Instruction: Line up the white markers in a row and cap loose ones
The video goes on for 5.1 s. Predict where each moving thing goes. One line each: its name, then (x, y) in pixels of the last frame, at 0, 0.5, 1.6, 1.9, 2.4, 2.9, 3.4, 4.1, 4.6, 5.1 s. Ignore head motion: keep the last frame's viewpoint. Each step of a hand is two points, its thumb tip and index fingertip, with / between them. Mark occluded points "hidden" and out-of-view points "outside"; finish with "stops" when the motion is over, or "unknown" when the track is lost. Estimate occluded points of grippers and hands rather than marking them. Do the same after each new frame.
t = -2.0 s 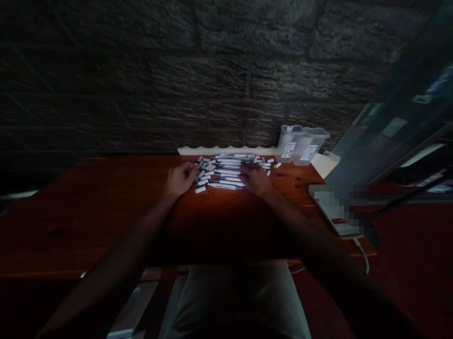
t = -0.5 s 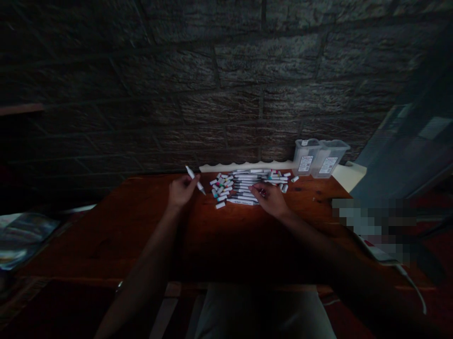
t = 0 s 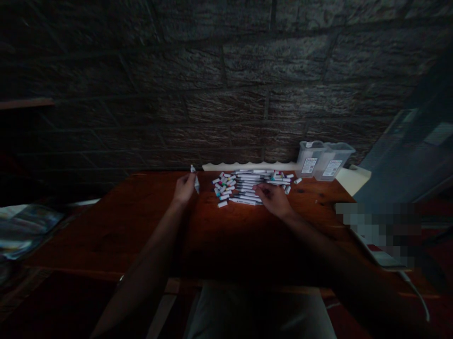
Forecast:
white marker: (195, 179) (195, 188) hidden hidden hidden (179, 189) stops
white marker: (243, 202) (243, 202) (243, 202) (243, 202) (243, 202) (242, 201) (243, 187) (198, 180) (188, 183) (187, 184)
left hand: (196, 172)/(198, 182) (200, 185)/(194, 187) (189, 190)/(194, 189) (187, 190)/(191, 182) (185, 189)/(188, 181) (206, 181)/(206, 178) (241, 195)/(241, 191) (201, 180)/(197, 182) (190, 184)/(187, 184) (189, 184)/(187, 184)
right hand: (256, 188)/(254, 192) (255, 189)/(255, 196) (253, 192)/(254, 201) (252, 193)/(252, 200) (252, 194)/(252, 199) (252, 205)/(250, 204) (253, 191)/(251, 189) (247, 196)/(247, 193) (248, 196)/(248, 196) (256, 200)/(255, 197)

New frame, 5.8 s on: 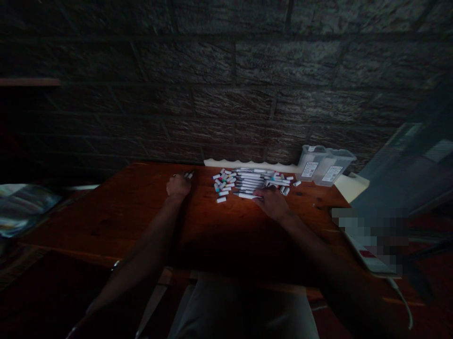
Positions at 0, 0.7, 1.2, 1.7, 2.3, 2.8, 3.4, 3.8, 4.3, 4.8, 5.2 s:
white marker: (249, 196) (247, 191) (199, 174) (199, 179) (192, 177) (192, 178) hidden hidden hidden hidden hidden
white marker: hidden hidden hidden hidden hidden hidden (205, 187) (198, 177) (192, 177) stops
left hand: (188, 180)/(186, 178) (242, 194)/(246, 187) (201, 178)/(196, 179) (197, 178)/(189, 173) (193, 180)/(189, 177) (192, 177)/(189, 179) (202, 184)/(208, 185) (200, 180)/(199, 181) (194, 180)/(189, 176) (194, 180)/(188, 178) (192, 181)/(184, 180)
right hand: (255, 198)/(253, 197) (252, 192)/(250, 186) (255, 188)/(255, 182) (256, 188)/(255, 185) (255, 190)/(253, 189) (255, 190)/(253, 191) (255, 191)/(252, 192) (254, 191)/(252, 192) (254, 192)/(251, 193) (253, 193)/(251, 194) (260, 196)/(260, 194)

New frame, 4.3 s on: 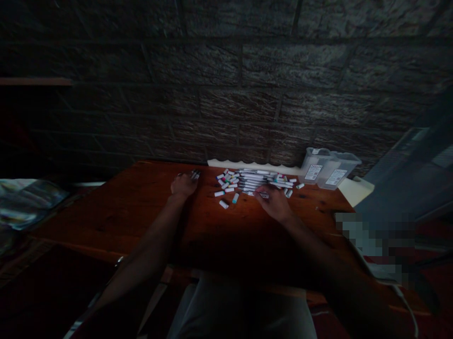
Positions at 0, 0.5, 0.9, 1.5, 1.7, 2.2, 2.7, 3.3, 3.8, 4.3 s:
bunch of white marker caps: (228, 181) (228, 181) (228, 181) (228, 181) (228, 181) (229, 183) (234, 181) stops
left hand: (198, 180)/(193, 176) (198, 180)/(192, 178) (196, 181)/(189, 180) (199, 179)/(187, 181) (199, 179)/(190, 178) (236, 211)/(234, 179) (239, 194)/(235, 171) (237, 183)/(236, 175) (237, 183)/(239, 175) (232, 181)/(234, 176)
right hand: (257, 194)/(254, 195) (257, 195)/(255, 196) (263, 198)/(263, 196) stops

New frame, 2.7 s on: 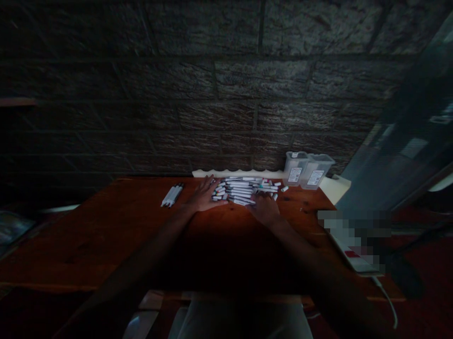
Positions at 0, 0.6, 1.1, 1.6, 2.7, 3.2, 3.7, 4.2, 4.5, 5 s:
bunch of white marker caps: (218, 191) (220, 191) (223, 190) (220, 191) (224, 195) (218, 193) (218, 196) (219, 197) (213, 196) (212, 199)
left hand: (225, 203)/(220, 180) (223, 192)/(222, 184) (224, 192)/(225, 184) (218, 190)/(220, 185) (227, 193)/(229, 188) (218, 193)/(222, 188) (221, 191)/(222, 192) (222, 202)/(222, 195) (219, 206)/(217, 189) (216, 205)/(217, 194)
right hand: (248, 205)/(252, 201) (248, 206)/(250, 201) (247, 206)/(249, 202) (247, 204)/(249, 200) (233, 205)/(230, 197) (222, 216)/(216, 208) (222, 215)/(218, 203) (231, 205)/(228, 199) (228, 200)/(226, 199) (222, 197)/(221, 200)

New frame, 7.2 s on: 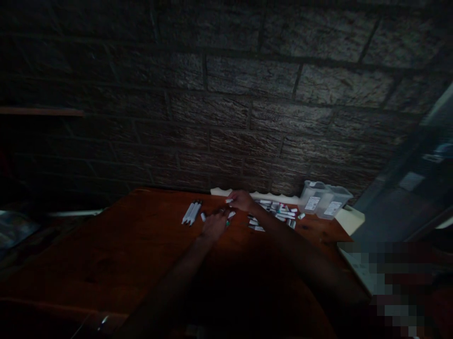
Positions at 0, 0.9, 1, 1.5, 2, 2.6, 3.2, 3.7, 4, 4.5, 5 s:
bunch of white marker caps: (228, 217) (237, 206) (251, 205) (281, 208) (283, 215) stops
handful of white marker caps: hidden (206, 218) (206, 218) (206, 218) (213, 215) (221, 212) (225, 212) (208, 201) (211, 207) (222, 205) (290, 205)
left hand: (230, 218)/(230, 211) (241, 207)/(239, 202) (255, 203)/(254, 200) (285, 210)/(285, 204) (237, 219)/(233, 206) (229, 213)/(224, 211) (231, 214)/(226, 213) (216, 201)/(207, 201) (217, 208)/(209, 206) (229, 208)/(222, 206) (294, 203)/(287, 200)
right hand: (232, 204)/(229, 200) (300, 214)/(295, 215) (300, 214)/(295, 215) (300, 214)/(296, 213) (296, 217)/(293, 215) (289, 219)/(290, 224) (290, 219)/(291, 226) (290, 217)/(292, 226) (290, 228)/(291, 230) (291, 227)/(292, 228) (308, 210)/(304, 214)

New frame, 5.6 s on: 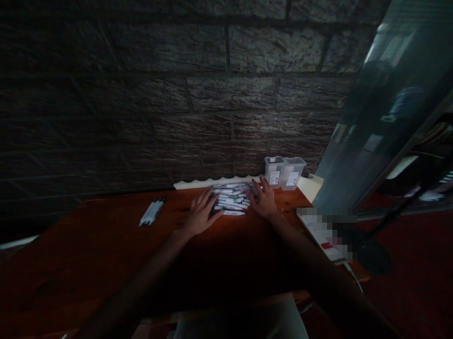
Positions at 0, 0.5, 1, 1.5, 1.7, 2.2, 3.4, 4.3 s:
white marker: (233, 213) (233, 213) (228, 213) (224, 215) (221, 215) (203, 208) (195, 200) (176, 204)
left hand: (221, 212)/(220, 196) (219, 214)/(222, 202) (218, 214)/(221, 209) (222, 218)/(227, 208) (221, 218)/(223, 215) (199, 211)/(203, 206) (193, 206)/(198, 207) (180, 206)/(174, 210)
right hand: (249, 194)/(253, 181) (246, 197)/(243, 190) (234, 216)/(234, 214) (234, 211)/(228, 209) (230, 216)/(224, 215) (242, 199)/(240, 196) (238, 201)/(238, 197) (233, 207)/(234, 207)

